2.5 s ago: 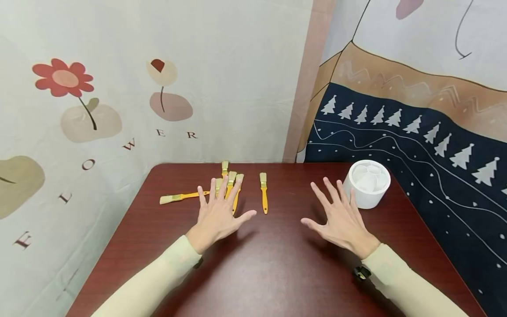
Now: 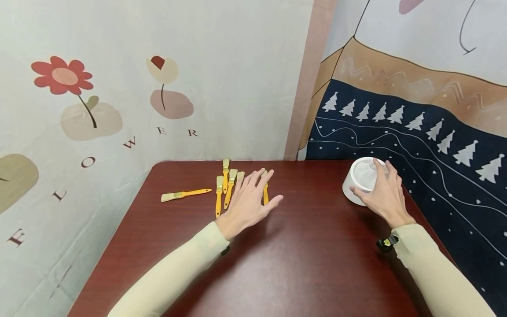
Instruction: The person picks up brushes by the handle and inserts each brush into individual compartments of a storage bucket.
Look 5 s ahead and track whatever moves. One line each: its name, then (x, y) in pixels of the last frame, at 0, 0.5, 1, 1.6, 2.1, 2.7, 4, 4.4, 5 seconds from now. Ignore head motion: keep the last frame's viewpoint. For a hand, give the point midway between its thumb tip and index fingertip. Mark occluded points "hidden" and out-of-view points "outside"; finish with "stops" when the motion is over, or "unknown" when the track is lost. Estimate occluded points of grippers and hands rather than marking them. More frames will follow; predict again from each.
white round compartment bucket: (364, 180) (360, 181) (354, 183) (346, 185) (340, 186) (336, 188) (323, 194) (316, 196) (305, 197)
left hand: (270, 184) (280, 182) (291, 181) (299, 182) (311, 185) (319, 188) (305, 197) (298, 199) (287, 201)
right hand: (358, 174) (354, 175) (348, 177) (341, 180) (335, 182) (329, 184) (318, 190) (313, 192) (302, 192)

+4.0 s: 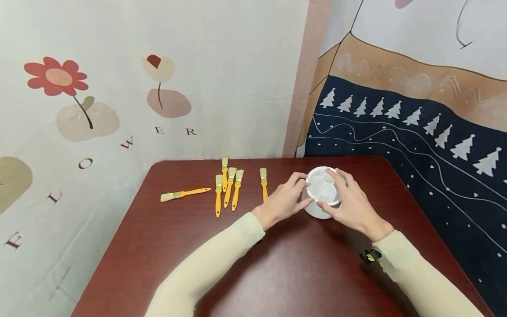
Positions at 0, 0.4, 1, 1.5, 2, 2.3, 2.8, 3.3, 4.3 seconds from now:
white round compartment bucket: (322, 191) (316, 193) (305, 194) (296, 196) (291, 197) stops
left hand: (304, 194) (298, 197) (287, 199) (277, 202) (271, 204) (270, 205) (271, 200) (258, 183) (255, 189)
right hand: (318, 187) (312, 190) (302, 189) (292, 191) (286, 191) stops

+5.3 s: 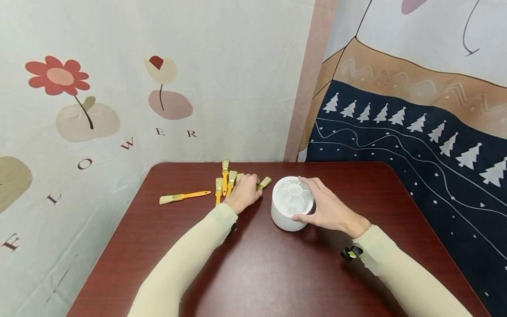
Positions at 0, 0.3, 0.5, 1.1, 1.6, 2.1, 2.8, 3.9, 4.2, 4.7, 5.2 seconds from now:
yellow-handled paintbrush: (256, 191) (256, 188) (256, 187) (255, 184) (256, 185) (262, 182) (269, 177) (277, 187) (278, 192) (276, 193) (277, 189)
left hand: (253, 187) (252, 186) (251, 186) (252, 183) (254, 179) (258, 176) (263, 170) (271, 183) (272, 188) (268, 190) (268, 191)

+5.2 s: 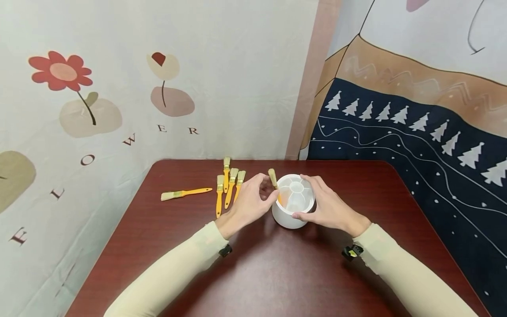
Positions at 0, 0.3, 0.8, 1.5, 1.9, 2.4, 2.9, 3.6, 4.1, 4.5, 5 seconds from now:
yellow-handled paintbrush: (238, 190) (238, 190) (238, 190) (239, 191) (246, 192) (252, 193) stops
left hand: (269, 189) (260, 185) (238, 187) (234, 194) (237, 196) (239, 197) (248, 191) stops

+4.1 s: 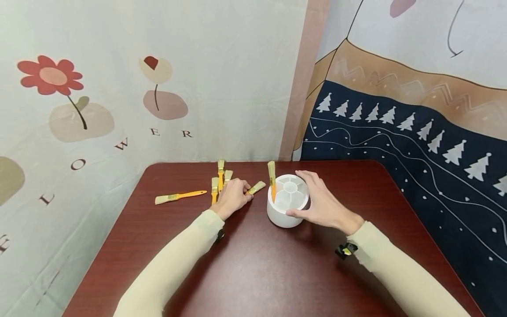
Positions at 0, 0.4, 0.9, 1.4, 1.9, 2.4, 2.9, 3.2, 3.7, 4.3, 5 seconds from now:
yellow-handled paintbrush: (248, 193) (248, 193) (248, 192) (247, 186) (248, 184) (250, 182) (253, 185) (255, 184) (260, 180) (262, 179) (268, 183)
left hand: (244, 193) (245, 192) (244, 191) (242, 186) (243, 182) (246, 179) (248, 181) (250, 181) (252, 177) (255, 177) (259, 180)

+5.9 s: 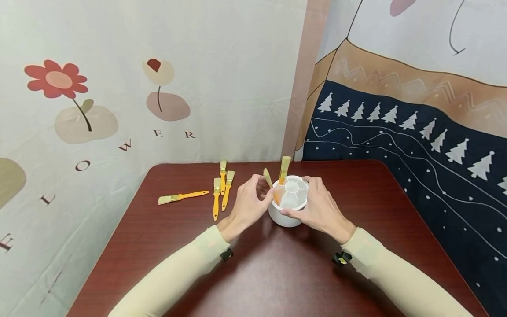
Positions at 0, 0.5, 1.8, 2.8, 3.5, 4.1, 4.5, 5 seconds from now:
left hand: (265, 187) (263, 188) (248, 188) (203, 189) (177, 194) (172, 198) (172, 198) (175, 192)

